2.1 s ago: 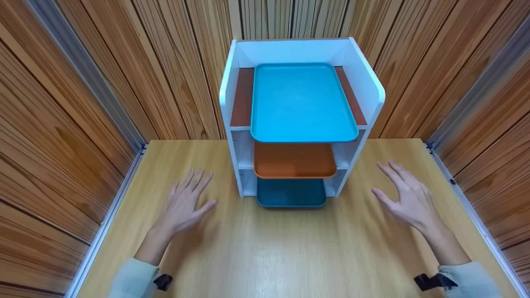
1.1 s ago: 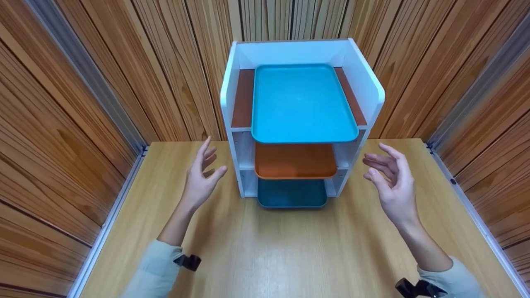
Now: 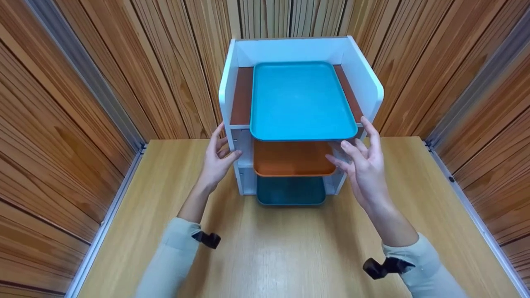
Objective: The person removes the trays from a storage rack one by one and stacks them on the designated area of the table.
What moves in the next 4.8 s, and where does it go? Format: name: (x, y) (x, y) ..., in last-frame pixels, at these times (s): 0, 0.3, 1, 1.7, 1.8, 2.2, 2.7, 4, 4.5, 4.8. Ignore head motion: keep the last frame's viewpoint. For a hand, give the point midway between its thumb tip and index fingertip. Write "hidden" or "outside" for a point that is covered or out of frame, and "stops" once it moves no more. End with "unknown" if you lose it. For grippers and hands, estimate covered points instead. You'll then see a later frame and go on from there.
turquoise plastic tray: (300, 98) (300, 98) (301, 99) (308, 105) (308, 107) (312, 112) (313, 119) (322, 140) (322, 149) (317, 158)
right hand: (358, 130) (354, 123) (351, 123) (360, 132) (363, 134) (377, 141) (390, 140) (408, 145) (406, 143) (398, 144)

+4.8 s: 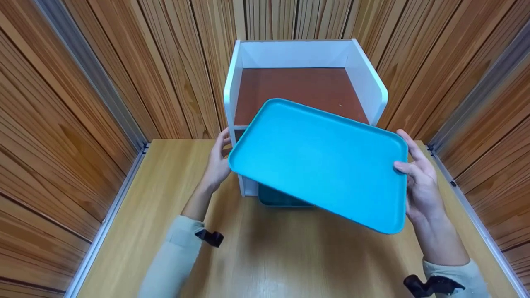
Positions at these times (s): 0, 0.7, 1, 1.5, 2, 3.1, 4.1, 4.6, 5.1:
turquoise plastic tray: (320, 160) (318, 178) (316, 186) (317, 198) (319, 212) (314, 232) (331, 243) (343, 249) (357, 250)
right hand: (402, 147) (389, 151) (386, 157) (382, 171) (378, 181) (368, 200) (379, 212) (392, 218) (402, 221)

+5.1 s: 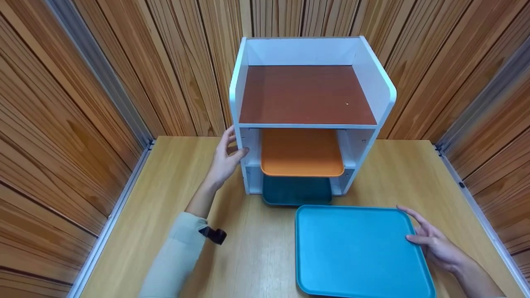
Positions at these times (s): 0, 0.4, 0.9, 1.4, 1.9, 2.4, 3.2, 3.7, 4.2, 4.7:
turquoise plastic tray: (361, 250) (368, 254) (378, 253) stops
right hand: (408, 222) (415, 225) (425, 227) (425, 221) (419, 223) (421, 226) (424, 216) (422, 206) (407, 201) (378, 192)

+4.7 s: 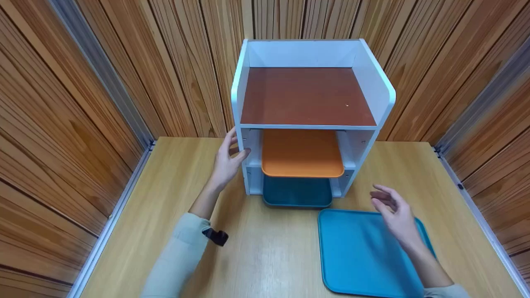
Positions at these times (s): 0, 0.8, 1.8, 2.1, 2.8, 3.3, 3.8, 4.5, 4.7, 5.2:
orange plastic tray: (301, 147) (301, 147) (302, 146) (302, 147) (304, 147) (307, 154) (311, 164) (318, 178) (322, 182) (327, 191)
right hand: (377, 193) (353, 175) (338, 164) (342, 165) (342, 166) (350, 174) (364, 185) (385, 192) (390, 192) (393, 186)

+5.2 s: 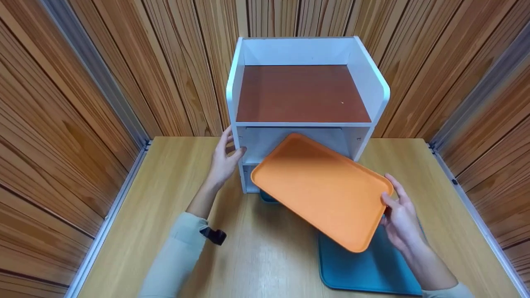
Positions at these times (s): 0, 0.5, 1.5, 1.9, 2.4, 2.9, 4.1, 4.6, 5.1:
orange plastic tray: (323, 188) (328, 195) (349, 203) (361, 208) (364, 222) (367, 233) (379, 246) stops
right hand: (388, 182) (391, 180) (409, 187) (418, 191) (418, 197) (415, 202) (420, 217) unknown

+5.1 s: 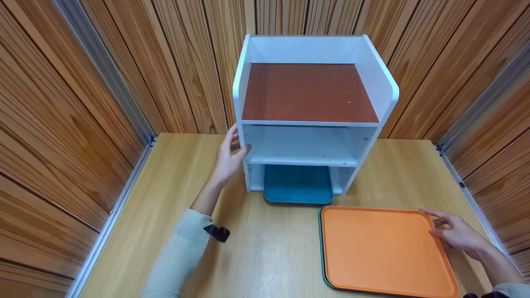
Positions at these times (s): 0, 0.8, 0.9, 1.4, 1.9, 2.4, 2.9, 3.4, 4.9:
dark teal plastic tray: (297, 177) (297, 177) (297, 177) (297, 177) (297, 177) (297, 177) (297, 177) (297, 177) (308, 178)
right hand: (425, 220) (418, 218) (418, 219) (419, 207) (398, 197) (364, 194) (342, 187) (336, 183) (334, 184)

